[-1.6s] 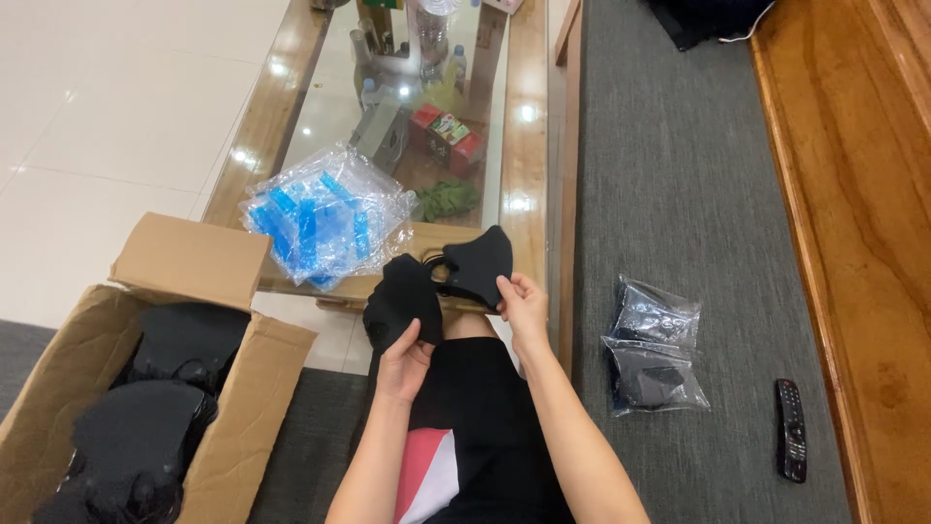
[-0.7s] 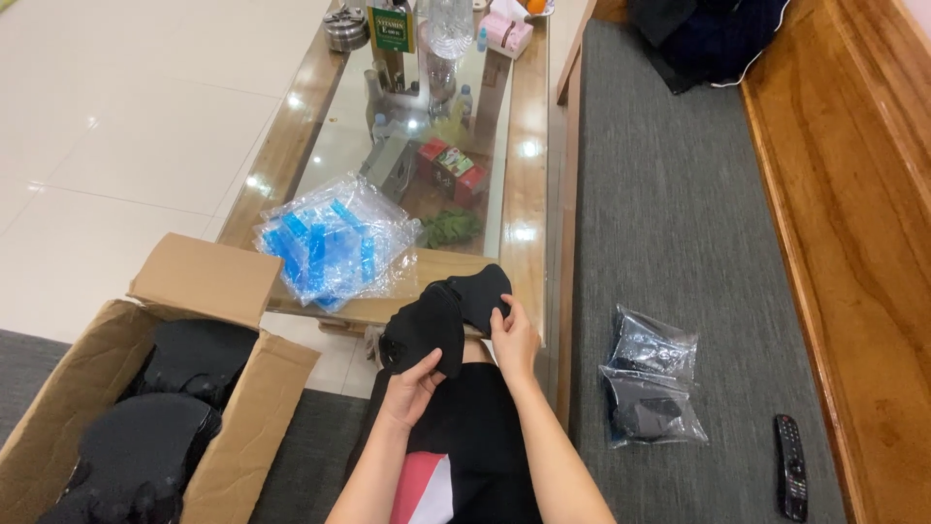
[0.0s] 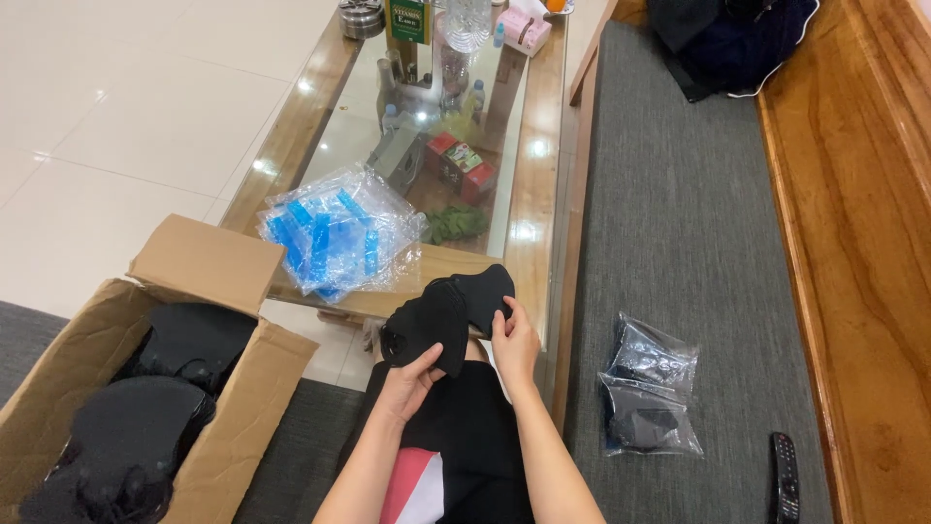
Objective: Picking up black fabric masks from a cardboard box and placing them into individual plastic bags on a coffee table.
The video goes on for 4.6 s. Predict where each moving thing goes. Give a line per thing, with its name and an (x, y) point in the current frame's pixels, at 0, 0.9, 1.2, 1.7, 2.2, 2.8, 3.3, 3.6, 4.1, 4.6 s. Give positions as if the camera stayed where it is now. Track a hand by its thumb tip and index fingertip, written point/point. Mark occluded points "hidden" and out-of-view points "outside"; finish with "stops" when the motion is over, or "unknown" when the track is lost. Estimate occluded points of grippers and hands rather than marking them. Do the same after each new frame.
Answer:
black fabric mask: hidden hidden hidden (436, 313) (442, 305) (481, 290) (481, 292) (479, 292) (482, 291) (485, 286)
left hand: (440, 351)/(432, 326) (454, 365)/(441, 338) (459, 366)/(443, 339) (443, 352)/(432, 330) (440, 344)/(429, 324) (424, 349)/(420, 336) (426, 351)/(422, 337) (426, 350)/(422, 336) (435, 347)/(426, 328) (438, 348)/(430, 334)
right hand: (500, 315)/(504, 301) (459, 316)/(456, 297) (454, 318)/(454, 318) (451, 342)/(447, 331) (474, 319)/(479, 313) (503, 305)/(504, 302) (500, 307)/(512, 294) (500, 307)/(503, 295) (500, 307)/(504, 294) (497, 304)/(493, 289)

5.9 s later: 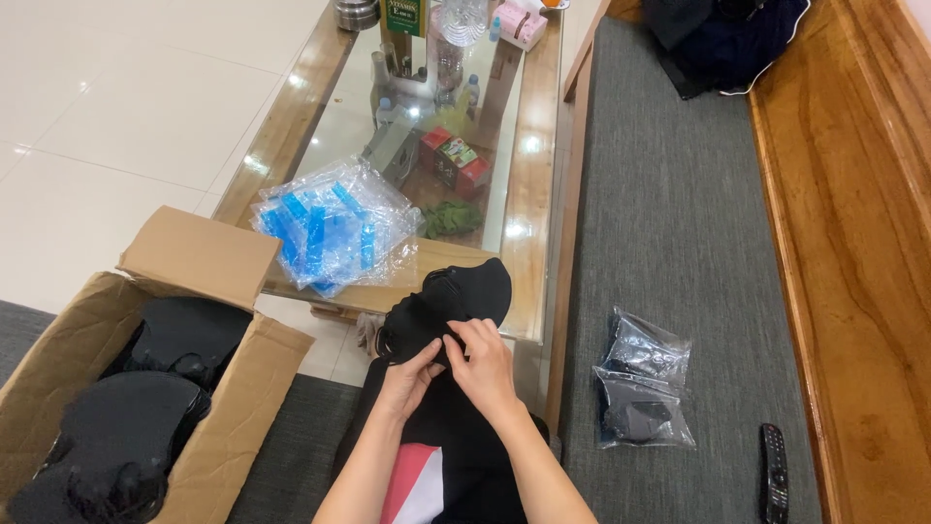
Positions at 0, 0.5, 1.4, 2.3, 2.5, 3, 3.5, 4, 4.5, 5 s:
stack of black masks: (409, 332) (409, 330) (411, 319) (414, 320) (414, 320) (417, 322) (422, 332) (420, 331) (408, 328) (400, 314)
black fabric mask: (436, 311) (438, 309) (482, 287) (480, 288) (479, 289) (482, 289) (484, 279) (484, 279) (484, 279) hidden
black fabric mask: hidden hidden hidden hidden hidden hidden hidden hidden (437, 307) (475, 280)
left hand: (441, 347)/(431, 328) (442, 347)/(430, 328) (425, 346)/(419, 330) (427, 347)/(420, 331) (427, 344)/(421, 329) (430, 347)/(424, 330) (453, 358)/(438, 331) (452, 354)/(437, 329) (442, 348)/(428, 325) (413, 341)/(410, 328)
right hand: (448, 334)/(448, 328) (465, 321)/(465, 317) (501, 301)/(513, 288) (495, 305)/(501, 288) (495, 305)/(501, 288) (500, 302)/(505, 286) (455, 305)/(456, 289) (450, 314)/(451, 311) (454, 330)/(450, 325) (497, 297)/(494, 296)

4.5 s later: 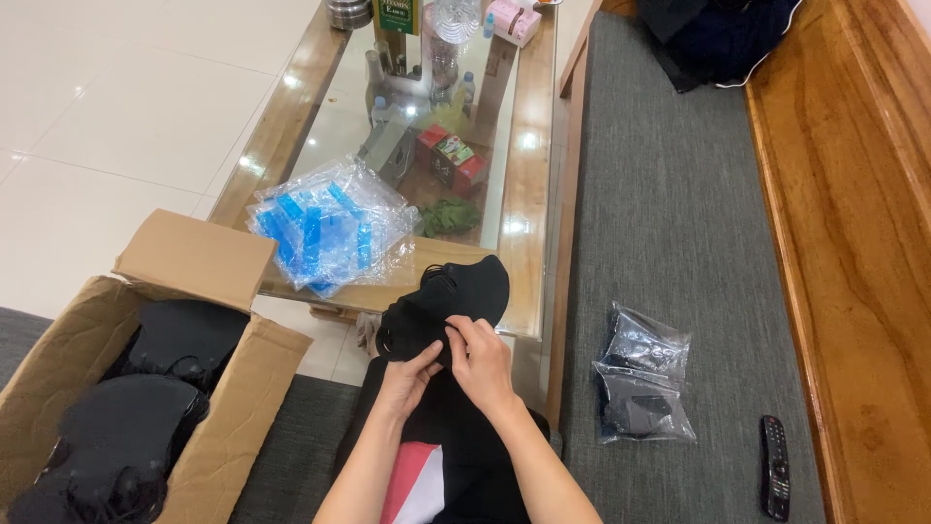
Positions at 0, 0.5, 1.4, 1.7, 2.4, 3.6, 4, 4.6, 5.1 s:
stack of black masks: (406, 329) (398, 315) (407, 320) (411, 323) (420, 324) (426, 332) (425, 334) (406, 328) (409, 331)
black fabric mask: (433, 307) (472, 279) (476, 286) (477, 285) (479, 286) (483, 278) stops
left hand: (440, 348)/(426, 326) (411, 342)/(408, 329) (421, 345)/(415, 329) (424, 350)/(417, 331) (433, 346)/(425, 326) (456, 354)/(442, 332) (459, 356)/(442, 335) (442, 343)/(428, 326) (436, 345)/(424, 322)
right hand: (451, 330)/(447, 325) (494, 297)/(492, 295) (491, 303)/(505, 287) (489, 303)/(498, 289) (486, 303)/(497, 289) (460, 302)/(458, 291) (455, 310)/(456, 304) (448, 338)/(446, 327) (464, 319)/(463, 313)

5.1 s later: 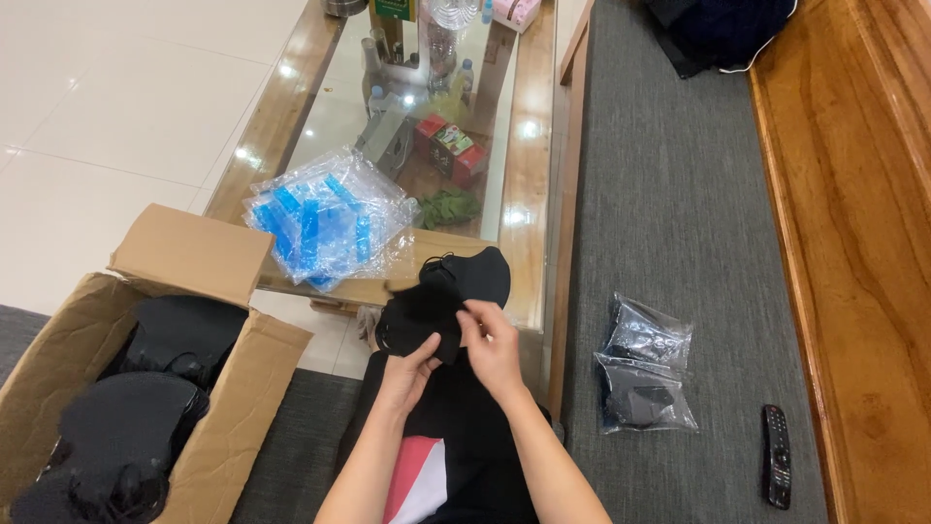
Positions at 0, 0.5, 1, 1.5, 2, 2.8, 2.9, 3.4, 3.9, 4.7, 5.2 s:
stack of black masks: (407, 326) (401, 312) (409, 317) (416, 320) (419, 320) (424, 322) (426, 321) (416, 328) (410, 326) (403, 326) (394, 311)
black fabric mask: (432, 307) (476, 278) (476, 279) (475, 278) (475, 279) (480, 275) (480, 275) (480, 275) (480, 275) (480, 275) hidden
black fabric mask: hidden hidden hidden hidden hidden hidden hidden hidden hidden (432, 301) (478, 272)
left hand: (434, 339)/(422, 316) (412, 337)/(409, 323) (422, 340)/(415, 323) (431, 343)/(418, 318) (432, 343)/(420, 319) (434, 341)/(425, 317) (435, 341)/(425, 317) (449, 347)/(433, 321) (446, 341)/(433, 322) (436, 340)/(424, 323) (409, 332)/(405, 320)
right hand: (462, 313)/(461, 307) (499, 295)/(499, 292) (492, 301)/(509, 283) (486, 301)/(495, 286) (485, 301)/(495, 286) (491, 304)/(496, 286) (487, 301)/(489, 286) (447, 303)/(447, 288) (440, 314)/(440, 313) (452, 325)/(446, 320) (497, 292)/(496, 292)

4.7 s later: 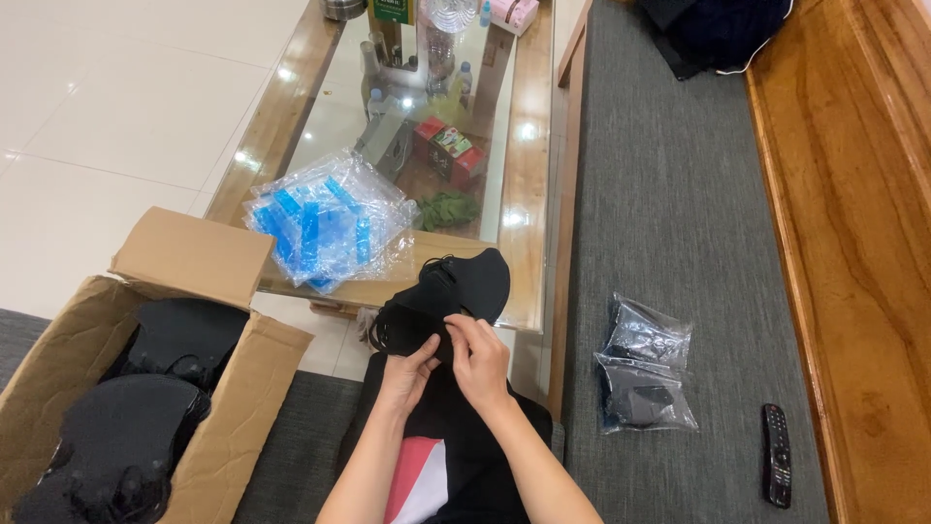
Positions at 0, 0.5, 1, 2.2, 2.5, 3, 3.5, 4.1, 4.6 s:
stack of black masks: (403, 327) (394, 312) (405, 315) (421, 321) (421, 322) (423, 322) (427, 324) (416, 329) (406, 324)
black fabric mask: (432, 301) (478, 273) stops
left hand: (436, 340)/(424, 324) (409, 333)/(405, 321) (420, 340)/(413, 322) (435, 342)/(422, 319) (433, 340)/(421, 318) (434, 341)/(422, 318) (440, 342)/(429, 318) (450, 345)/(438, 325) (438, 339)/(426, 320)
right hand: (452, 325)/(446, 321) (497, 293)/(496, 292) (498, 298)/(511, 290) (487, 300)/(496, 284) (486, 300)/(497, 284) (489, 302)/(498, 286) (496, 290)/(492, 275) (445, 302)/(443, 289) (443, 331)/(443, 327)

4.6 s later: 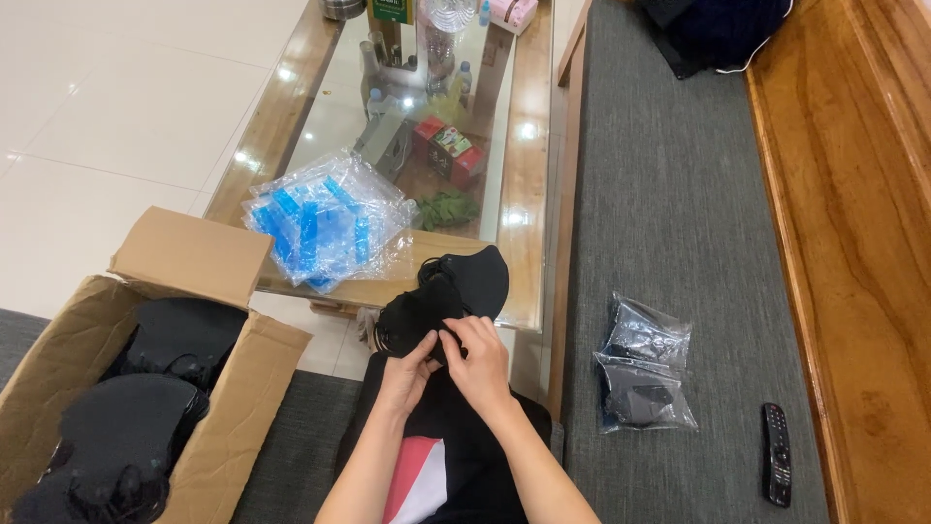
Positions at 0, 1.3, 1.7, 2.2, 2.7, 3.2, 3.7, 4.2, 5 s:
black fabric mask: (432, 306) (476, 279) (476, 280) (476, 280) (476, 281) (476, 281) (476, 281) (484, 272) (484, 272)
left hand: (438, 338)/(426, 319) (416, 340)/(413, 324) (426, 342)/(417, 320) (429, 341)/(420, 319) (430, 339)/(420, 318) (430, 340)/(421, 319) (436, 339)/(426, 317) (448, 343)/(433, 323) (436, 333)/(425, 318)
right hand: (443, 330)/(443, 326) (493, 301)/(505, 291) (493, 301)/(498, 288) (490, 301)/(494, 287) (490, 301)/(494, 287) (492, 301)/(495, 287) (497, 299)/(501, 286) (449, 299)/(453, 287) (447, 329)/(446, 323)

